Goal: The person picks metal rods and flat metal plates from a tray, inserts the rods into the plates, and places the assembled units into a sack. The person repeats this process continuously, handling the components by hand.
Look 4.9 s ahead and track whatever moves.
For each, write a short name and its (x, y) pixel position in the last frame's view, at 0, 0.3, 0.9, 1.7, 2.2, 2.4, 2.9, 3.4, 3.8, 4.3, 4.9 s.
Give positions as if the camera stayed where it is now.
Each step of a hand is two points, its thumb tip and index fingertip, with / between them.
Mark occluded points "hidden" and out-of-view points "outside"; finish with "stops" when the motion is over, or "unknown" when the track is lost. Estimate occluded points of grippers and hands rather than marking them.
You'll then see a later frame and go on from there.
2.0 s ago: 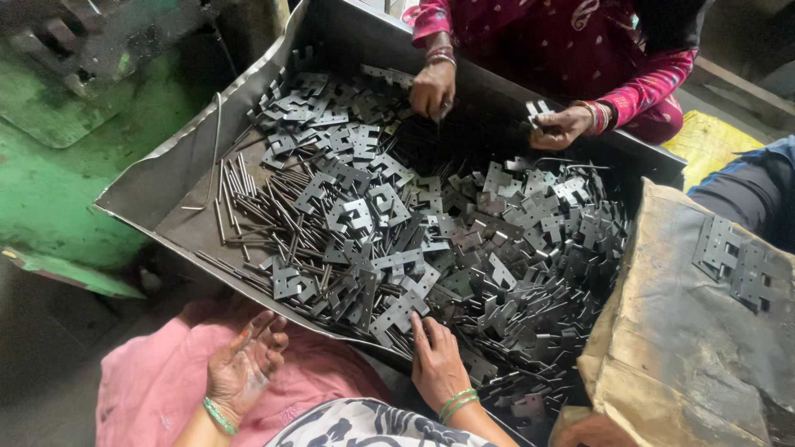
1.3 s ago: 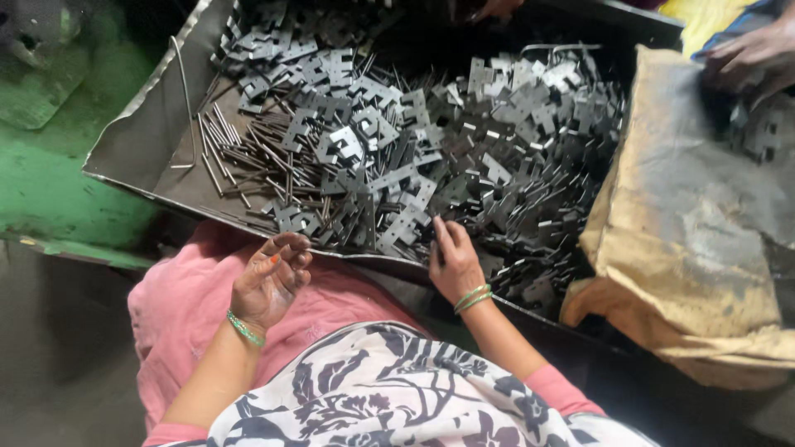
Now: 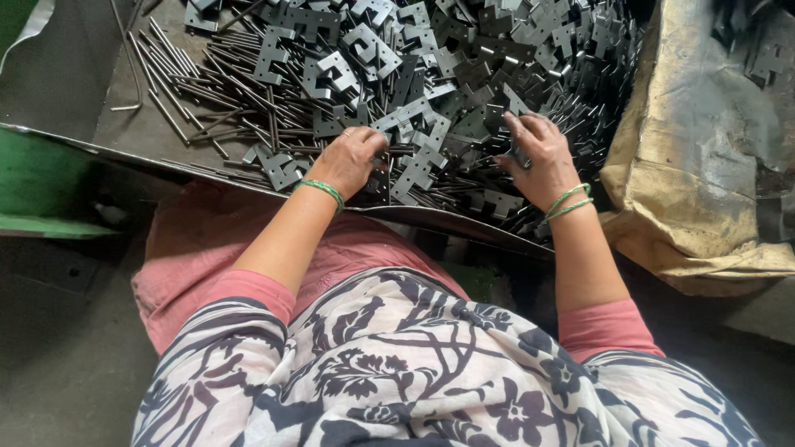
notched metal hinge plate: hidden (395, 176) (279, 129) (298, 161) (532, 139) (754, 123) (696, 157) (696, 157) (696, 157) hidden hidden
notched metal hinge plate: hidden hidden (450, 198) (441, 159) (532, 139) (754, 123) (696, 157) (696, 157) (696, 157) hidden hidden
thin metal rod: hidden hidden (283, 123) (316, 149) (536, 139) (759, 123) (688, 154) (688, 154) (688, 154) hidden hidden
notched metal hinge plate: hidden hidden hidden hidden hidden hidden hidden (318, 128) (319, 129) (277, 153) (412, 177)
notched metal hinge plate: hidden hidden hidden hidden hidden hidden hidden (566, 96) (512, 144) (529, 125) (416, 179)
thin metal rod: hidden hidden hidden hidden hidden hidden hidden hidden hidden (284, 144) (415, 177)
left hand: (378, 162)/(381, 144) (394, 178)/(403, 162) (320, 136)/(323, 121) (316, 117)/(331, 106) (416, 170)/(374, 120) (382, 189)/(357, 140) (372, 149)/(373, 141) (331, 135)/(317, 126) (331, 135)/(319, 126) (295, 127)/(292, 118) (415, 175)/(417, 166)
right hand: (498, 161)/(505, 116) (480, 159)/(476, 144) (472, 183)/(471, 159) (463, 177)/(464, 147) (551, 159)/(551, 126) (731, 144)/(762, 112) (525, 159)/(499, 129) (554, 108)/(559, 103) (543, 167)/(538, 125) (545, 123)/(567, 90) (438, 197)/(435, 161)

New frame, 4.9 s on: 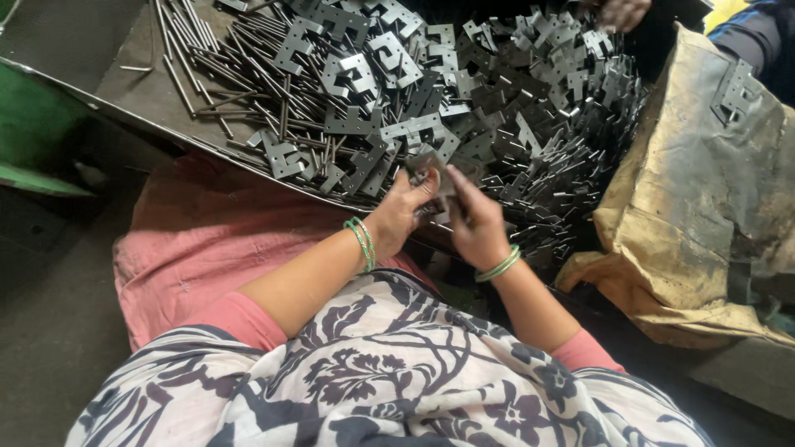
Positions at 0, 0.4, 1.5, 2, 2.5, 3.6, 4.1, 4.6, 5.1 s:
notched metal hinge plate: (429, 180) (688, 166) (688, 196) hidden hidden hidden hidden hidden hidden
notched metal hinge plate: (432, 183) (688, 166) (688, 196) hidden hidden hidden hidden hidden hidden
thin metal rod: (431, 180) (695, 165) (678, 193) hidden hidden hidden hidden hidden hidden
notched metal hinge plate: hidden hidden (546, 161) (499, 191) (479, 188) hidden (717, 212) hidden hidden
notched metal hinge plate: hidden hidden (373, 128) (342, 97) (393, 134) hidden (717, 212) hidden hidden
notched metal hinge plate: hidden hidden hidden hidden hidden hidden hidden (507, 130) (497, 114)
left hand: (432, 178)/(429, 172) (379, 192)/(357, 154) (313, 116)/(306, 111) (349, 109)/(356, 93) (401, 156)/(393, 140) (362, 138)/(341, 131) (386, 141)/(374, 137) (375, 162)/(384, 153) (384, 165)/(387, 161)
right hand: (448, 203)/(450, 168) (693, 188)/(716, 157) (555, 187)/(551, 155) (500, 224)/(492, 188) (482, 206)/(480, 172) unknown

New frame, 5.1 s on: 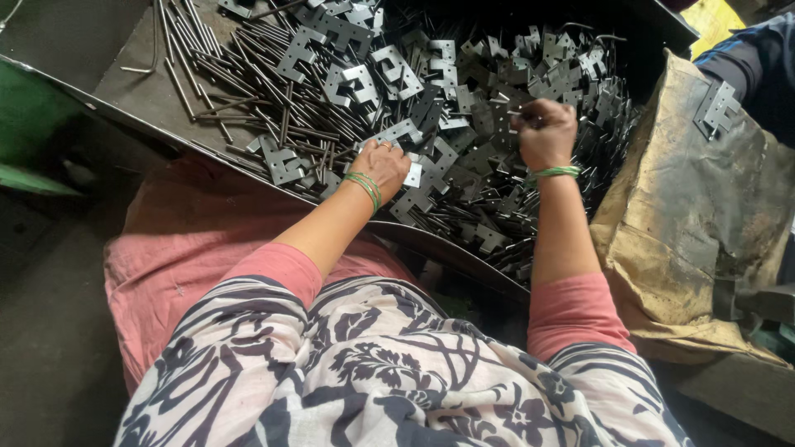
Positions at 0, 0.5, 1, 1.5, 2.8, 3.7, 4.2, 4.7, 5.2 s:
notched metal hinge plate: (407, 173) (384, 154) (516, 150) (710, 189) hidden hidden hidden hidden hidden
notched metal hinge plate: (507, 122) (554, 154) (516, 150) (710, 189) hidden hidden hidden hidden hidden
thin metal rod: hidden (395, 155) (520, 151) hidden hidden hidden hidden hidden hidden
notched metal hinge plate: hidden hidden hidden hidden (578, 203) (519, 173) (711, 192) (714, 223) (714, 223)
notched metal hinge plate: hidden hidden hidden hidden (447, 171) (519, 173) (711, 192) (714, 223) (714, 223)
notched metal hinge plate: hidden hidden hidden hidden hidden hidden hidden (526, 198) (555, 164)
left hand: (394, 168)/(397, 164) (400, 146)/(408, 138) (447, 195)/(434, 163) (421, 204)/(396, 180) (435, 176)/(435, 174) (475, 193)/(470, 172) (409, 206)/(424, 177) (407, 204)/(426, 177) (376, 107)/(365, 91)
right hand: (516, 118)/(520, 112) (546, 163)/(547, 130) (533, 178)/(538, 150) (686, 201)/(703, 178) (590, 183)/(582, 180) (534, 190)/(540, 155) (700, 208)/(719, 176) (510, 210)/(516, 178) (581, 161)/(596, 156)

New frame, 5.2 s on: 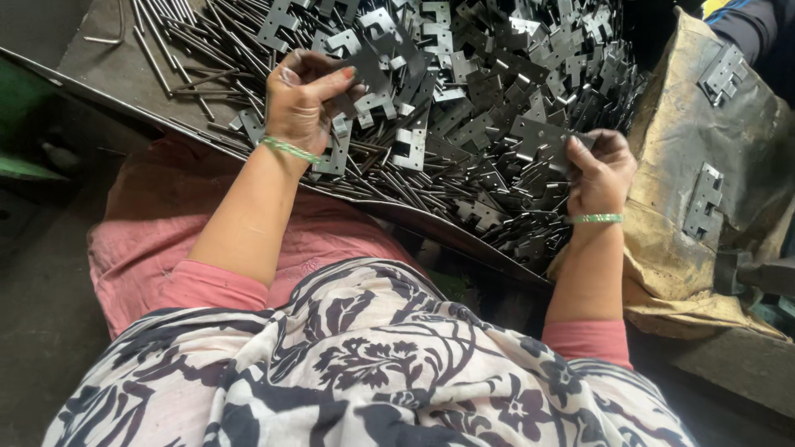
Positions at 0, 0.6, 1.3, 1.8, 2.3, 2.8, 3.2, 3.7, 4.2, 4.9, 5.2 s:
notched metal hinge plate: (547, 142) (502, 162) (443, 169) (738, 170) (698, 204) (698, 204) (698, 204) (698, 204) hidden hidden hidden
notched metal hinge plate: (360, 75) (399, 119) (431, 156) (738, 170) (698, 204) (698, 204) (698, 204) (698, 204) hidden hidden hidden
notched metal hinge plate: hidden hidden hidden hidden (423, 136) (424, 91) (375, 102) (304, 89) (277, 106) (429, 165) (720, 129)
notched metal hinge plate: hidden hidden hidden hidden (523, 194) (558, 149) (604, 156) (439, 143) (428, 158) (437, 171) (720, 129)
left hand: (360, 82)/(347, 65) (380, 143)/(386, 136) (442, 142)/(434, 141) (404, 187)/(419, 153) (407, 165)/(419, 161) (404, 83)/(394, 71) (380, 104)/(367, 96) (326, 116)/(316, 48) (288, 94)/(296, 64) (439, 165)/(428, 148) (362, 144)/(373, 121)
right hand: (572, 142)/(587, 137) (526, 177)/(531, 151) (454, 185)/(456, 145) (724, 189)/(748, 168) (513, 197)/(521, 177) (589, 155)/(590, 149) (654, 146)/(651, 144) (443, 160)/(445, 131) (443, 178)/(440, 157) (454, 188)/(453, 149) (683, 160)/(715, 131)

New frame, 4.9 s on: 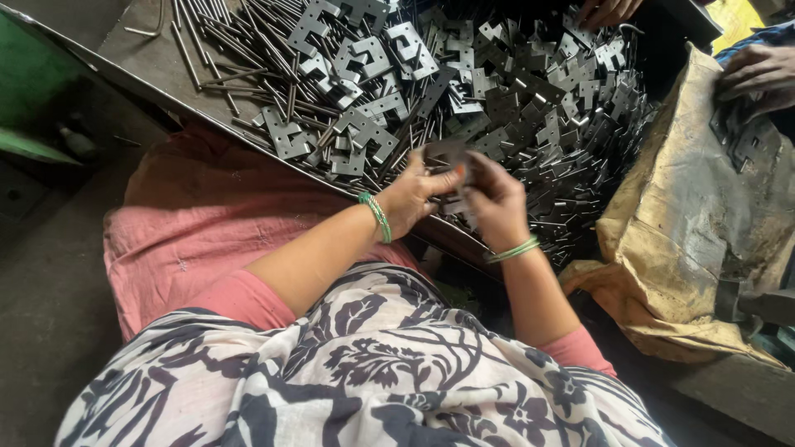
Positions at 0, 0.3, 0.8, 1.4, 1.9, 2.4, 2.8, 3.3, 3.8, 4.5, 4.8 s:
notched metal hinge plate: (447, 168) (724, 153) (702, 221) (702, 221) hidden hidden hidden hidden hidden hidden hidden
notched metal hinge plate: (455, 174) (724, 153) (702, 221) (702, 221) hidden hidden hidden hidden hidden hidden hidden
notched metal hinge plate: hidden hidden (415, 115) (414, 156) (415, 113) (416, 190) (438, 188) (721, 182) (690, 192) hidden hidden
notched metal hinge plate: hidden hidden hidden hidden (520, 205) (563, 152) (443, 193) (721, 182) (690, 192) hidden hidden
thin metal rod: hidden hidden hidden hidden hidden (424, 197) (438, 188) (721, 182) (679, 189) hidden hidden
notched metal hinge plate: hidden hidden hidden hidden hidden hidden hidden hidden (510, 194) (538, 171) (526, 184)
left hand: (455, 169)/(442, 153) (376, 145)/(389, 123) (394, 126)/(397, 112) (396, 152)/(410, 146) (428, 122)/(433, 119) (436, 174)/(457, 167) (458, 160)/(456, 163) (341, 165)/(343, 159) (375, 140)/(380, 139) (385, 142)/(382, 128) (394, 129)/(392, 121)
right hand: (467, 193)/(469, 155) (685, 182)/(717, 157) (542, 172)/(547, 147) (568, 147)/(572, 141) (514, 217)/(517, 189) (573, 168)/(584, 162) (451, 210)/(456, 180) (712, 201)/(736, 178) (508, 192)/(517, 178) (575, 166)/(578, 168) (544, 173)/(537, 163)

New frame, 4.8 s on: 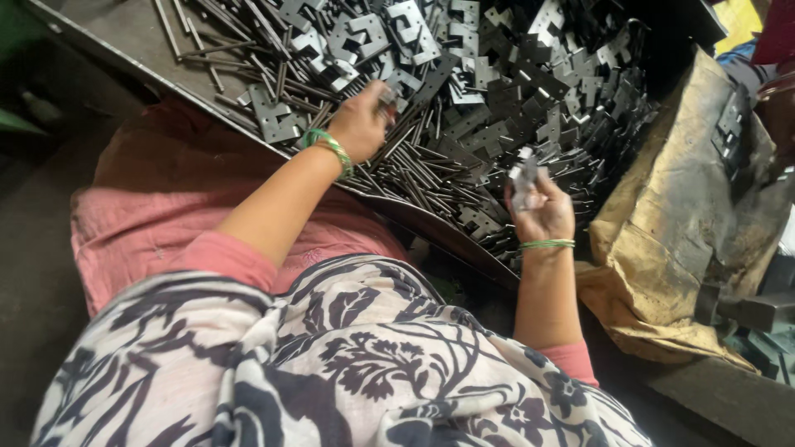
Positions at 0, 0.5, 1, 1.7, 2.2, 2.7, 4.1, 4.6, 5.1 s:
notched metal hinge plate: (524, 178) (472, 173) (560, 154) (684, 217) (684, 217) (684, 217) hidden hidden hidden
notched metal hinge plate: (393, 97) (418, 184) (560, 154) (684, 217) (684, 217) (684, 217) hidden hidden hidden
thin metal rod: hidden (432, 180) (560, 154) (675, 209) (675, 209) (675, 209) hidden hidden hidden
notched metal hinge plate: hidden hidden hidden hidden (557, 155) (530, 180) hidden hidden hidden
notched metal hinge plate: hidden hidden hidden hidden (389, 119) (374, 95) hidden hidden hidden
left hand: (389, 112)/(388, 104) (422, 141)/(452, 156) (381, 165)/(369, 157) (417, 139)/(415, 135) (384, 144)/(392, 117) (396, 121)/(405, 115) (226, 45)/outside (173, 16)/outside (204, 32)/(190, 1)
right hand: (542, 167)/(535, 156) (472, 200)/(446, 188) (568, 182)/(580, 154) (505, 183)/(505, 155) (559, 161)/(565, 156) (547, 164)/(543, 154) unknown

